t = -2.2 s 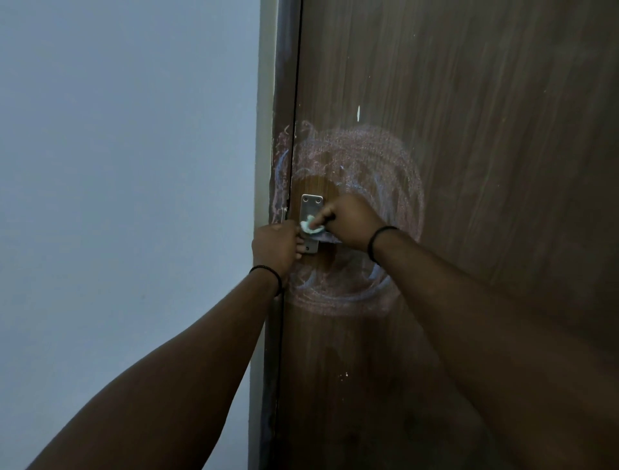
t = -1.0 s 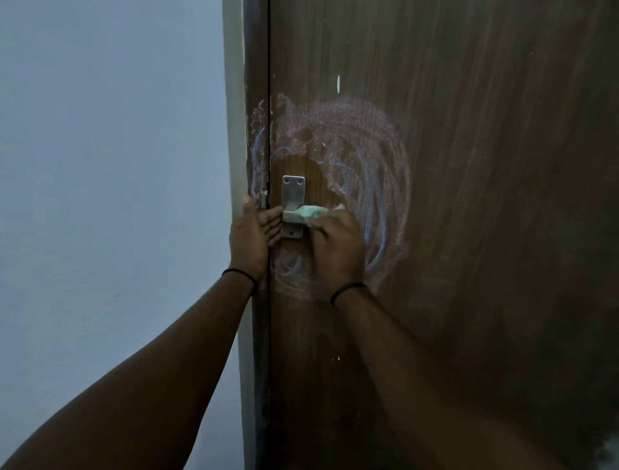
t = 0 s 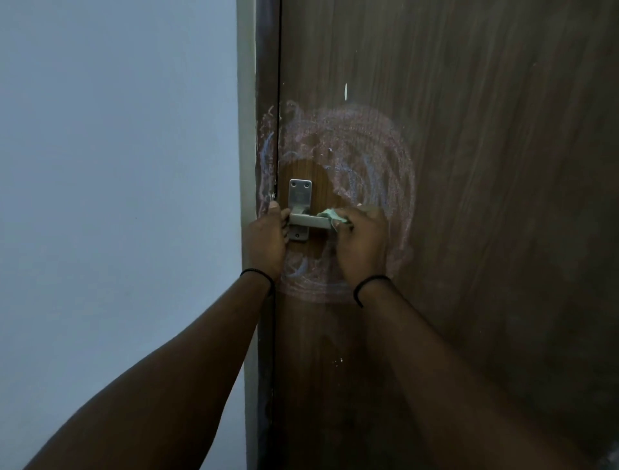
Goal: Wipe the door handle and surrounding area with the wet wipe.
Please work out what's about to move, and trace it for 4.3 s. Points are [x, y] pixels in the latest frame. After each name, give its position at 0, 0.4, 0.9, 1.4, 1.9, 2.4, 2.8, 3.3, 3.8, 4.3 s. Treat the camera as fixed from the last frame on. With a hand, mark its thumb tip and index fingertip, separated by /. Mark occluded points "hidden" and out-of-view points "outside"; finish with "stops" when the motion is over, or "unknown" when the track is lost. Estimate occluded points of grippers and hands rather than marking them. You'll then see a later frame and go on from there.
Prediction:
crumpled pale green wet wipe: [332, 216] [305, 209] [311, 214] [308, 231] [308, 229] [332, 229] [335, 228] [346, 224] [320, 212] [312, 214]
left hand: [273, 204]/[291, 210] [276, 206]/[293, 210] [292, 213]/[291, 209] [288, 210]/[288, 209] [291, 212]/[289, 211] [291, 213]/[289, 213] [292, 214]/[286, 216] [293, 212]/[287, 214] [292, 212]/[286, 215] [295, 215]/[291, 224]
right hand: [344, 219]/[337, 208] [308, 211]/[312, 221] [311, 213]/[311, 221] [317, 234]/[310, 222] [308, 233]/[304, 222] [325, 235]/[327, 219] [326, 234]/[329, 218] [349, 227]/[348, 220] [325, 210]/[315, 210] [317, 211]/[313, 210]

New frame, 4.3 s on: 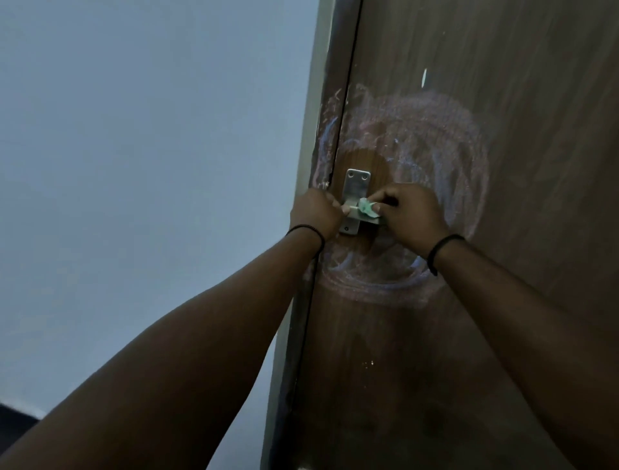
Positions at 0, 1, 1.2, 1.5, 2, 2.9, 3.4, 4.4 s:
crumpled pale green wet wipe: [368, 207] [347, 194] [337, 208] [339, 205] [345, 180] [363, 240] [351, 240] [361, 215]
left hand: [349, 207]/[343, 216] [334, 200]/[340, 196] [332, 218]/[335, 212] [331, 211]/[334, 197] [334, 181]/[338, 173] [350, 246]/[351, 241] [343, 247]/[343, 245] [334, 234]/[340, 241]
right hand: [373, 205]/[368, 204] [362, 180]/[363, 178] [363, 181]/[369, 177] [360, 182]/[368, 177] [360, 181]/[368, 174] [359, 181]/[368, 175] [367, 181]/[370, 182] [370, 223]/[372, 224]

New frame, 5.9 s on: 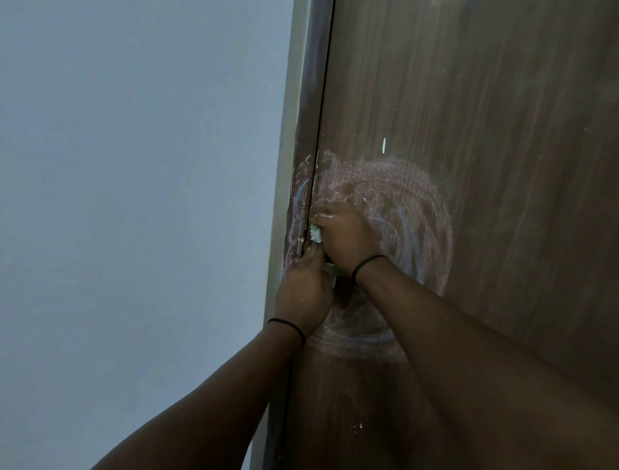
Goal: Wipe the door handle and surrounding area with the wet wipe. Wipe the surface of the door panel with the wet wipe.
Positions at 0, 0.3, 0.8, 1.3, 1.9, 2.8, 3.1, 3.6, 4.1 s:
crumpled pale green wet wipe: [315, 234] [311, 212] [312, 218] [318, 175] [324, 189] [313, 191] [333, 182] [346, 216] [363, 189]
left hand: [325, 267]/[332, 245] [324, 257]/[326, 232] [337, 256]/[333, 227] [338, 255]/[331, 225] [341, 247]/[331, 217] [334, 247]/[333, 215] [334, 242]/[333, 217] [331, 245]/[332, 217] [338, 243]/[332, 219]
right hand: [328, 232]/[315, 226] [327, 209]/[318, 204] [322, 218]/[316, 215] [327, 173]/[321, 169] [330, 188]/[326, 188] [322, 192]/[317, 193] [340, 178]/[333, 181] [353, 222]/[348, 216] [366, 186]/[366, 187]

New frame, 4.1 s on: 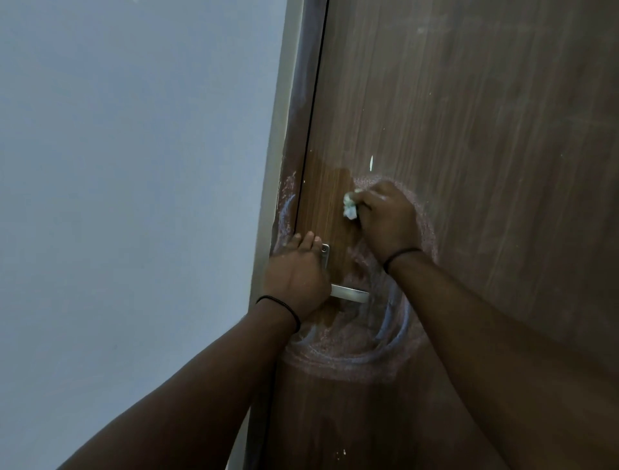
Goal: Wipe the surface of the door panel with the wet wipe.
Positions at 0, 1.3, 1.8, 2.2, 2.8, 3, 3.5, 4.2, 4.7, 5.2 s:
crumpled pale green wet wipe: [350, 205] [368, 216] [404, 190] [391, 191] [358, 248] [369, 234] [349, 257] [368, 247] [417, 221] [423, 223]
left hand: [324, 260]/[318, 235] [332, 243]/[332, 210] [333, 245]/[331, 213] [330, 253]/[327, 220] [328, 260]/[325, 226] [327, 262]/[325, 226] [328, 261]/[325, 225] [341, 262]/[336, 228] [360, 255]/[361, 221] [359, 260]/[360, 224]
right hand: [353, 203]/[352, 204] [374, 228]/[371, 219] [409, 193]/[405, 189] [393, 195]/[389, 191] [364, 259]/[360, 251] [369, 241]/[372, 233] [355, 266]/[348, 257] [375, 255]/[371, 259] [425, 231]/[419, 228] [429, 230]/[423, 229]

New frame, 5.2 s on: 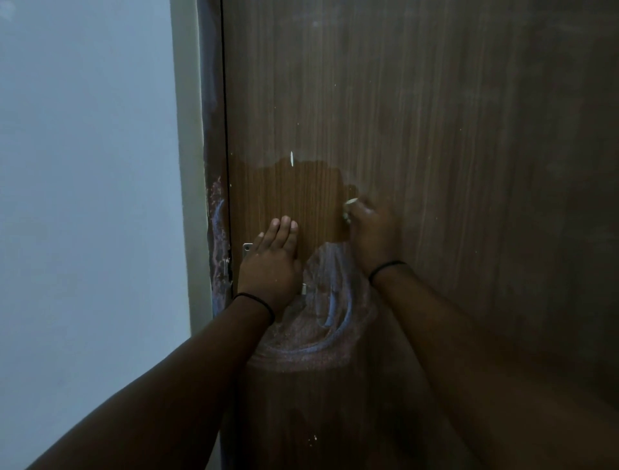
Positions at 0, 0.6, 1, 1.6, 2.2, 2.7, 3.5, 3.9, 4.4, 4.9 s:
crumpled pale green wet wipe: [349, 209] [332, 252] [347, 245] [318, 228] hidden hidden hidden hidden hidden hidden
left hand: [295, 254]/[292, 219] [292, 256]/[291, 220] [292, 259]/[291, 223] [294, 264]/[290, 230] [282, 264]/[270, 234] [272, 265]/[272, 246] [296, 263]/[287, 231] [297, 272]/[287, 241] [291, 269]/[265, 240] [289, 270]/[266, 242]
right hand: [355, 215]/[350, 216] [333, 260]/[335, 259] [352, 253]/[351, 253] [326, 229]/[327, 226] [315, 201]/[322, 171] [234, 214]/[234, 181] [344, 271]/[345, 239] [332, 306]/[333, 270] [364, 294]/[363, 259] [380, 260]/[389, 226]

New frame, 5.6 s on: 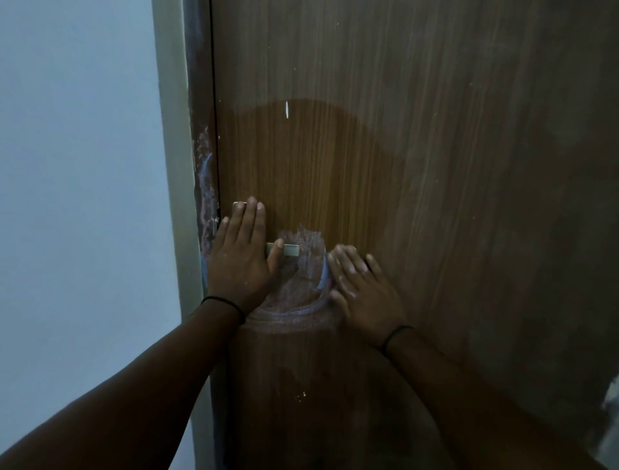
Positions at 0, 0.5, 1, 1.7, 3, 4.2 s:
crumpled pale green wet wipe: hidden [351, 255] [322, 245] [329, 271] [359, 272] [341, 305]
left hand: [276, 240]/[256, 207] [275, 287]/[260, 246] [269, 310]/[263, 277] [271, 311]/[266, 274] [279, 313]/[268, 273] [287, 330]/[282, 289]
right hand: [337, 288]/[338, 253] [353, 261]/[348, 259] [327, 248]/[326, 247] [338, 276]/[334, 273] [363, 272]/[365, 268] [345, 313]/[349, 303]

